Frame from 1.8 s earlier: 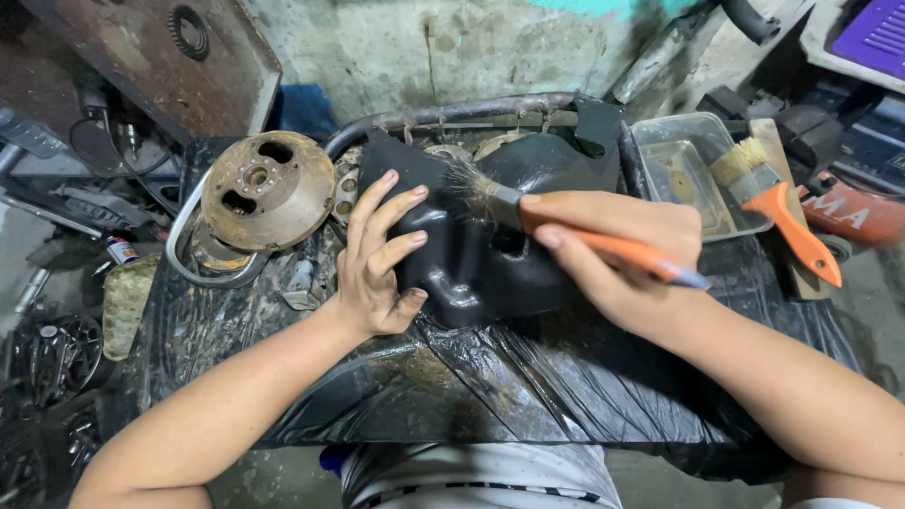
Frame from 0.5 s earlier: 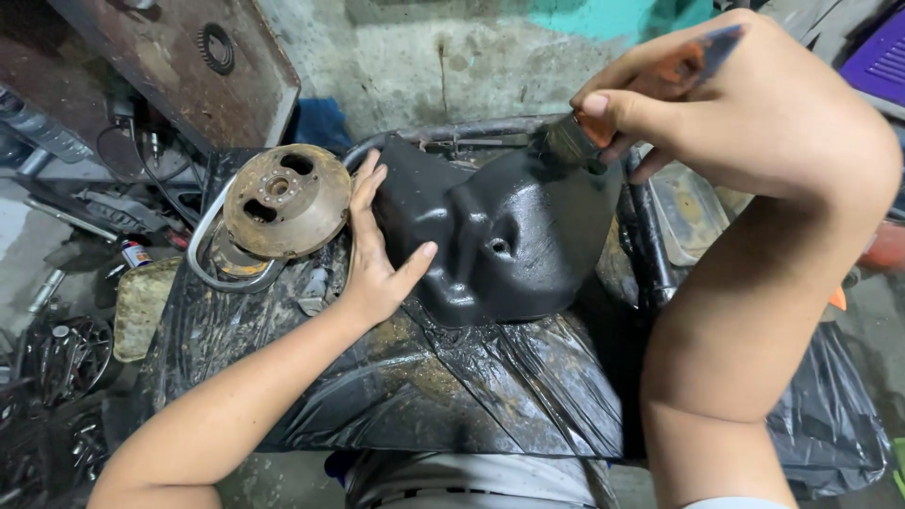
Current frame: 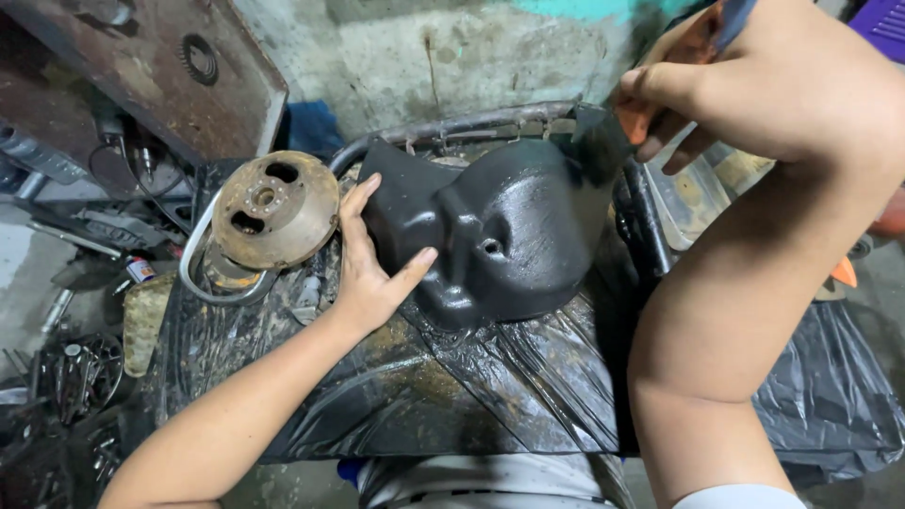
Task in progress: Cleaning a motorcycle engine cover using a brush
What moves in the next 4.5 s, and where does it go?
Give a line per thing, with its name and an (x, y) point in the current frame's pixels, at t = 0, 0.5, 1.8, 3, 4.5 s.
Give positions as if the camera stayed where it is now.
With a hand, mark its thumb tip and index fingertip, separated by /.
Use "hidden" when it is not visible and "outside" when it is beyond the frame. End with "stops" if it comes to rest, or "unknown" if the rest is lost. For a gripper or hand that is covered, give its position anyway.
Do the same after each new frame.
worn orange paintbrush with blue tip: (667, 78) (634, 129) (565, 190) (643, 136) (686, 39)
left hand: (429, 250)/(374, 184) (428, 251)/(374, 184) (484, 326)/(480, 255) (457, 303)/(488, 266) (419, 248)/(372, 181)
right hand: (623, 87)/(627, 132) (592, 156)/(579, 165) (523, 222)/(505, 220) (618, 171)/(592, 173) (656, 50)/(672, 51)

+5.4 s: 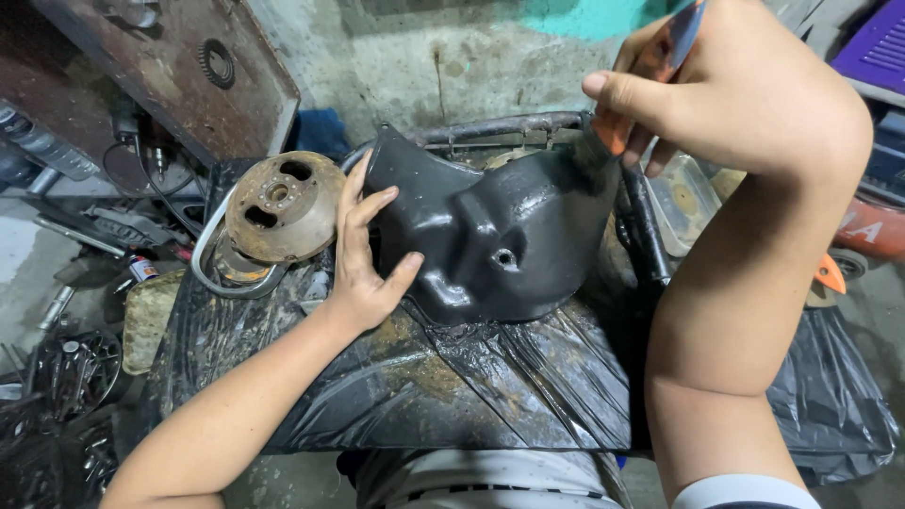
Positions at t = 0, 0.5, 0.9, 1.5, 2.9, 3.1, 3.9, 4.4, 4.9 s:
black plastic engine cover: (492, 230) (494, 241) (485, 252) (452, 234) (489, 235) (487, 234) (479, 237) (479, 242) (476, 232)
worn orange paintbrush with blue tip: (636, 88) (573, 125) (464, 173) (525, 257) (524, 91) (521, 110) (534, 130) (530, 163) (517, 145)
left hand: (418, 250)/(394, 192) (431, 286)/(406, 227) (428, 276)/(346, 249) (423, 277)/(361, 200) (436, 269)/(388, 210) (434, 263)/(390, 199) (430, 251)/(389, 196) (430, 254)/(394, 196) (425, 241)/(380, 180)
right hand: (589, 86)/(618, 145) (501, 134)/(522, 162) (436, 203)/(425, 183) (499, 304)/(484, 289) (492, 42)/(491, 93) (470, 100)/(499, 140) (474, 125)/(512, 157) (481, 196)/(488, 197) (468, 183)/(479, 175)

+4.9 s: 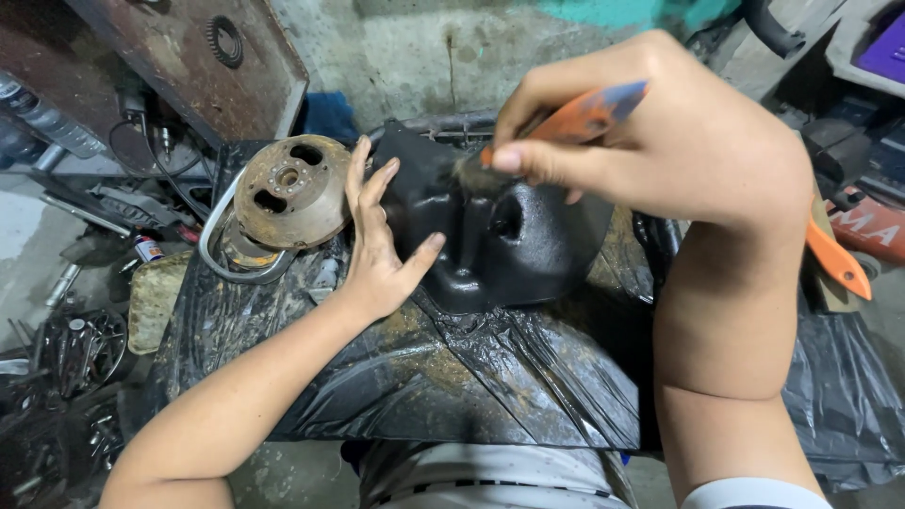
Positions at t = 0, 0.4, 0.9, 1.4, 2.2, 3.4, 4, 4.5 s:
worn orange paintbrush with blue tip: (549, 134) (625, 88) (639, 135) (664, 77) (636, 55) (656, 98) (697, 168) (584, 226)
left hand: (439, 232)/(395, 167) (441, 229)/(416, 167) (442, 227)/(420, 166) (443, 226)/(421, 166) (443, 227)/(424, 168) (444, 229)/(425, 171) (442, 227)/(423, 165) (437, 225)/(420, 163)
right hand: (495, 173)/(505, 165) (586, 97)/(599, 117) (570, 169)/(547, 172) (615, 90)/(605, 114) (590, 70)/(593, 84) (640, 115)/(627, 155) (657, 211)/(624, 208) (550, 272)/(534, 264)

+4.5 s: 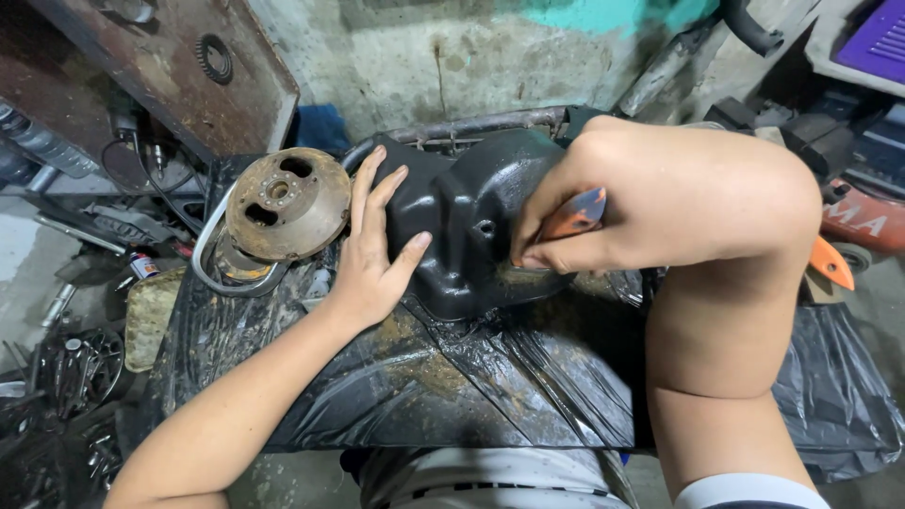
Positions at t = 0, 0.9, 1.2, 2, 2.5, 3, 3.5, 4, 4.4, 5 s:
black plastic engine cover: (481, 222) (467, 207) (480, 201) (476, 202) (472, 209) (480, 202) stops
worn orange paintbrush with blue tip: (563, 226) (587, 163) (695, 98) (620, 217) (589, 131) (624, 76) (632, 116) (596, 174) (521, 91) (547, 90)
left hand: (424, 231)/(405, 171) (397, 211)/(381, 170) stops
right hand: (531, 272)/(517, 266) (525, 180)/(548, 206) (642, 87)/(661, 103) (542, 216)/(564, 231) (526, 148)/(530, 164) (622, 46)/(593, 84) (597, 121)/(606, 140) (522, 168)/(588, 195) (473, 76)/(497, 112) (495, 95)/(510, 101)

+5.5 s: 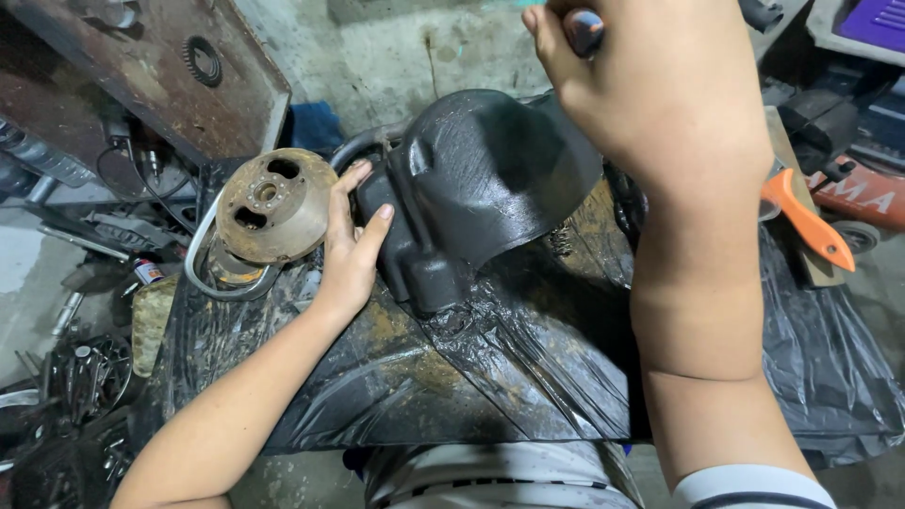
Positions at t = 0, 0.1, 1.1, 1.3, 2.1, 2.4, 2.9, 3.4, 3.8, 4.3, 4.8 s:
black plastic engine cover: (471, 195) (471, 196) (470, 191) (468, 194) (469, 220) (474, 216) (468, 219) (469, 224) (469, 222) (468, 221) (473, 227)
worn orange paintbrush with blue tip: (583, 34) (577, 43) (685, 84) (708, 85) (677, 79) (652, 70) (583, 163) (518, 120) (580, 77) (590, 92) (557, 141)
left hand: (385, 208)/(369, 168) (386, 209)/(369, 169) (391, 211)/(369, 169) (381, 210)/(366, 171) (405, 232)/(360, 176) (444, 279)/(430, 198) (444, 264)/(437, 204) (444, 268)/(438, 215) (443, 266)/(439, 214) (443, 266)/(434, 217) (449, 265)/(444, 214)
right hand: (544, 20)/(567, 21) (534, 40)/(558, 34) (634, 60)/(646, 100) (649, 56)/(663, 82) (632, 51)/(642, 73) (614, 55)/(627, 85) (517, 195)/(564, 183) (471, 154)/(479, 108) (564, 90)/(556, 99) (590, 119)/(565, 126) (561, 175)/(536, 179)

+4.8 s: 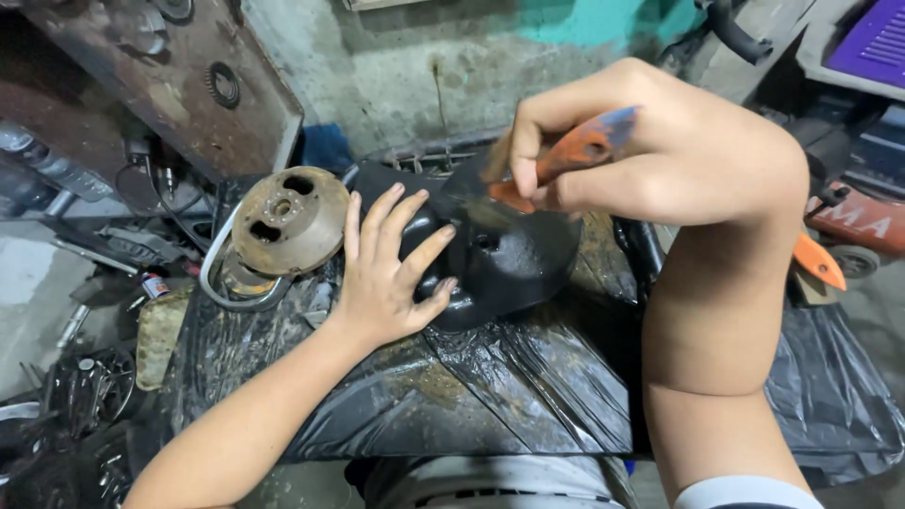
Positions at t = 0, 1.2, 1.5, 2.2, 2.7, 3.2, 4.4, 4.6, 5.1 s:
worn orange paintbrush with blue tip: (554, 163) (580, 124) (571, 157) (564, 163) (606, 98) (603, 98) (616, 104) (624, 121) (683, 79)
right hand: (558, 193)/(536, 197) (542, 142)/(557, 148) (554, 181)/(534, 183) (549, 181)/(534, 195) (589, 118)/(570, 138) (563, 110)/(565, 123) (577, 124)/(583, 143) (597, 153)/(581, 154) (666, 93)/(650, 108)

